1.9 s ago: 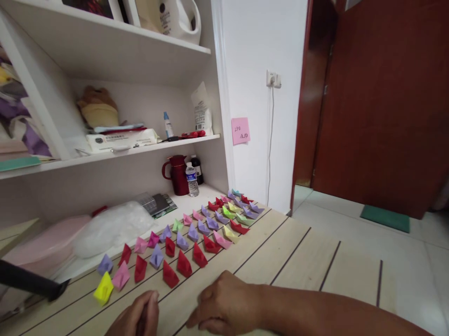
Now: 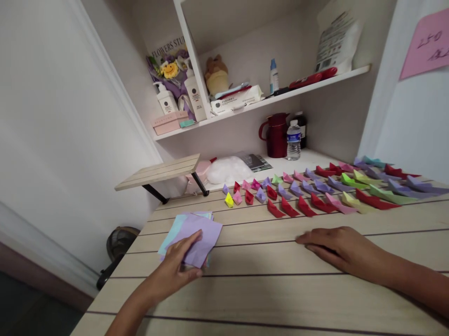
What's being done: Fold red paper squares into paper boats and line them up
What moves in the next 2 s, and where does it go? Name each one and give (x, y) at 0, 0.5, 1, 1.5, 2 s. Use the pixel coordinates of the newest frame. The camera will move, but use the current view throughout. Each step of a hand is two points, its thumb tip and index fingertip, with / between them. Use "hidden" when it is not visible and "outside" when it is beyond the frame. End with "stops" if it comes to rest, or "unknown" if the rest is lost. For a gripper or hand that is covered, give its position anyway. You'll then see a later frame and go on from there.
lavender paper square: (196, 238) (194, 236) (185, 240) stops
left hand: (200, 272)/(200, 235) (192, 254)/(195, 236) (195, 260)/(197, 240) (194, 265)/(196, 240) (194, 266)/(196, 240)
right hand: (312, 248)/(296, 244) (301, 245)/(284, 242) (206, 265)/(198, 246) (199, 257)/(194, 244) (200, 255)/(195, 243)

